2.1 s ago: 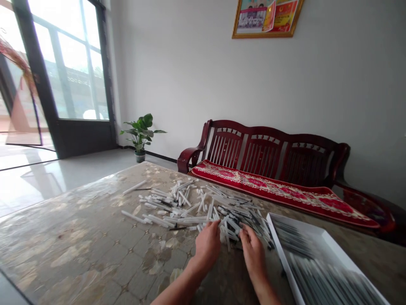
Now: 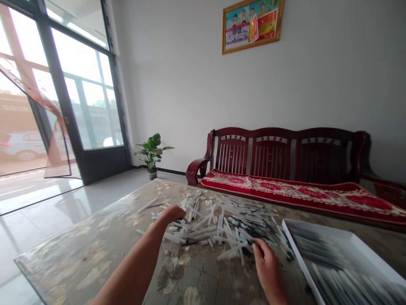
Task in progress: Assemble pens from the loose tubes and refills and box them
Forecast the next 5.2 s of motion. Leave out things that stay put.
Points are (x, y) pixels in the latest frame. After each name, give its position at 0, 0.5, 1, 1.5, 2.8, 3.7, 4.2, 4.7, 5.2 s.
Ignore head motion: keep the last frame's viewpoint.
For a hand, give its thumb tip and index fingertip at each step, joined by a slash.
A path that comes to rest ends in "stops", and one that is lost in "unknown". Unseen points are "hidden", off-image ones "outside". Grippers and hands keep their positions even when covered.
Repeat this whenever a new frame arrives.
translucent white pen tube: hidden (221, 247) (235, 238) (231, 241) (229, 241) (229, 239) (232, 240) (215, 230) (248, 252)
right hand: (254, 244)/(250, 241) (244, 244)/(239, 242) (245, 244)/(245, 257) (246, 245)/(245, 246) (248, 241)/(247, 240) (251, 244)/(247, 242) (249, 242)/(248, 242) (272, 238)/(272, 239) (259, 236)/(254, 245)

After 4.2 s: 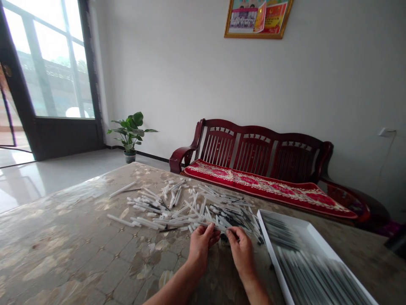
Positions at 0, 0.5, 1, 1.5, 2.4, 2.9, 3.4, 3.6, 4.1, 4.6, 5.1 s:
translucent white pen tube: (218, 229) (205, 218) (232, 239) (216, 225) (174, 198) (188, 236) stops
translucent pen with black tip: hidden hidden hidden hidden hidden hidden (180, 198) (193, 208) (220, 231) stops
left hand: (216, 222)/(214, 227) (210, 218)/(210, 225) (233, 240)/(231, 251) (219, 230)/(219, 225) (174, 200)/(178, 199) (176, 200)/(178, 199) (183, 204)/(182, 204) (199, 206)/(196, 211) (223, 227)/(220, 227) (218, 223)/(216, 228) (218, 225)/(216, 227)
right hand: (229, 229)/(227, 229) (249, 226)/(248, 227) (239, 224)/(232, 232) (237, 226)/(236, 226) (233, 232)/(230, 229) (232, 233)/(228, 229) (232, 232)/(227, 229) (230, 230)/(226, 229) (228, 229)/(224, 240) (225, 232)/(224, 232) (228, 229)/(224, 233)

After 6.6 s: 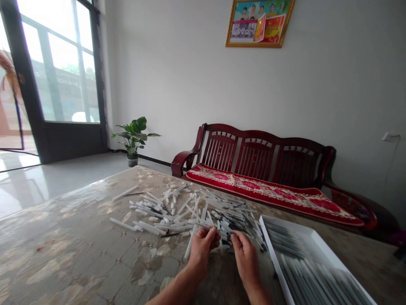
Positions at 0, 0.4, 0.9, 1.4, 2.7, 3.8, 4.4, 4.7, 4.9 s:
translucent pen with black tip: (220, 232) (205, 224) (220, 235) (214, 232) (220, 239) (217, 238) (211, 233) stops
left hand: (218, 227)/(216, 232) (209, 221)/(206, 224) (225, 234)/(222, 234) (203, 216)/(204, 222) (222, 244)/(228, 242) (216, 229)/(214, 234) (212, 229)/(211, 232) stops
right hand: (232, 235)/(229, 232) (245, 232)/(242, 235) (229, 235)/(223, 238) (228, 237)/(225, 243) (245, 240)/(243, 237) (232, 239)/(225, 237) (251, 249)/(246, 244) (252, 250)/(248, 246) (253, 251)/(248, 247)

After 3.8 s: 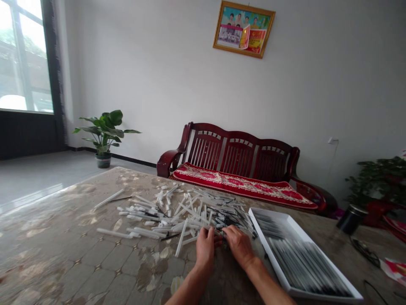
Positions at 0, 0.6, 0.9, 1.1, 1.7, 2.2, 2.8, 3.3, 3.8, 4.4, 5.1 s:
translucent pen with black tip: (216, 233) (210, 229) (211, 229) (211, 228) (212, 226) (218, 225) (219, 230) (220, 230) stops
left hand: (214, 225)/(213, 229) (211, 225)/(211, 228) (211, 225)/(211, 226) (211, 225)/(212, 226) (213, 222)/(212, 225) (215, 221)/(213, 223) (215, 225)/(212, 225) (218, 229)/(217, 227) (220, 227)/(217, 228) stops
right hand: (229, 232)/(221, 231) (250, 237)/(243, 233) (251, 238)/(245, 235) (251, 238)/(245, 236) (252, 236)/(246, 235) (231, 233)/(229, 228) (228, 237)/(225, 236) stops

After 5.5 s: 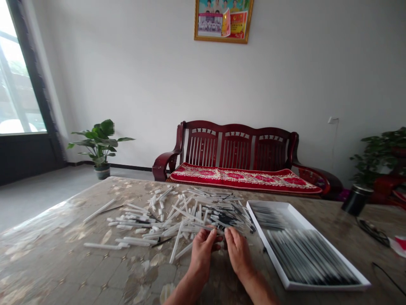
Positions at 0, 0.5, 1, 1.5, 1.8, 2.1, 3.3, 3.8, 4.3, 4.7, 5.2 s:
translucent pen with black tip: (218, 233) (219, 232) (218, 233) (219, 233) (219, 233) (218, 231) (224, 226) (208, 234) (213, 236) (226, 226) (225, 227)
left hand: (218, 229)/(215, 229) (218, 228)/(215, 232) (218, 228)/(215, 233) (218, 228)/(215, 234) (218, 229)/(216, 233) (219, 230)/(217, 232) (192, 218)/(193, 217) (183, 217)/(185, 216) (204, 227)/(207, 223) (210, 234)/(215, 229) (210, 235)/(216, 230)
right hand: (226, 229)/(224, 240) (226, 228)/(224, 240) (224, 230)/(224, 240) (225, 229)/(224, 240) (225, 229)/(225, 242) (224, 228)/(223, 243) (233, 232)/(227, 227) (221, 238)/(209, 232) (224, 237)/(218, 236) (239, 218)/(235, 220) (232, 219)/(230, 222)

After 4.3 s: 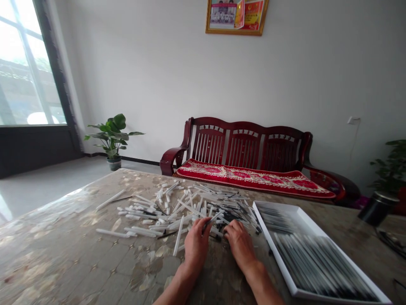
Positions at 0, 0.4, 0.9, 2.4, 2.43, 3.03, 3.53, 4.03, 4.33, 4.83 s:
translucent pen with black tip: (218, 233) (231, 224) (230, 226) (238, 233) (239, 232) (277, 233) (284, 246) hidden hidden hidden
left hand: (209, 224)/(212, 220) (214, 231)/(219, 226) (215, 232)/(221, 228) (222, 235)/(228, 232) (222, 235)/(228, 232) (227, 237)/(231, 230) (213, 228)/(214, 243) (211, 257)/(214, 261) (221, 234)/(221, 241) (211, 219)/(211, 225)
right hand: (229, 235)/(223, 234) (245, 217)/(240, 220) (238, 219)/(236, 221) (241, 236)/(237, 226) (241, 235)/(239, 223) (276, 214)/(277, 213) (281, 237)/(286, 243) (238, 231)/(237, 224) (243, 229)/(239, 227) (249, 248)/(244, 247)

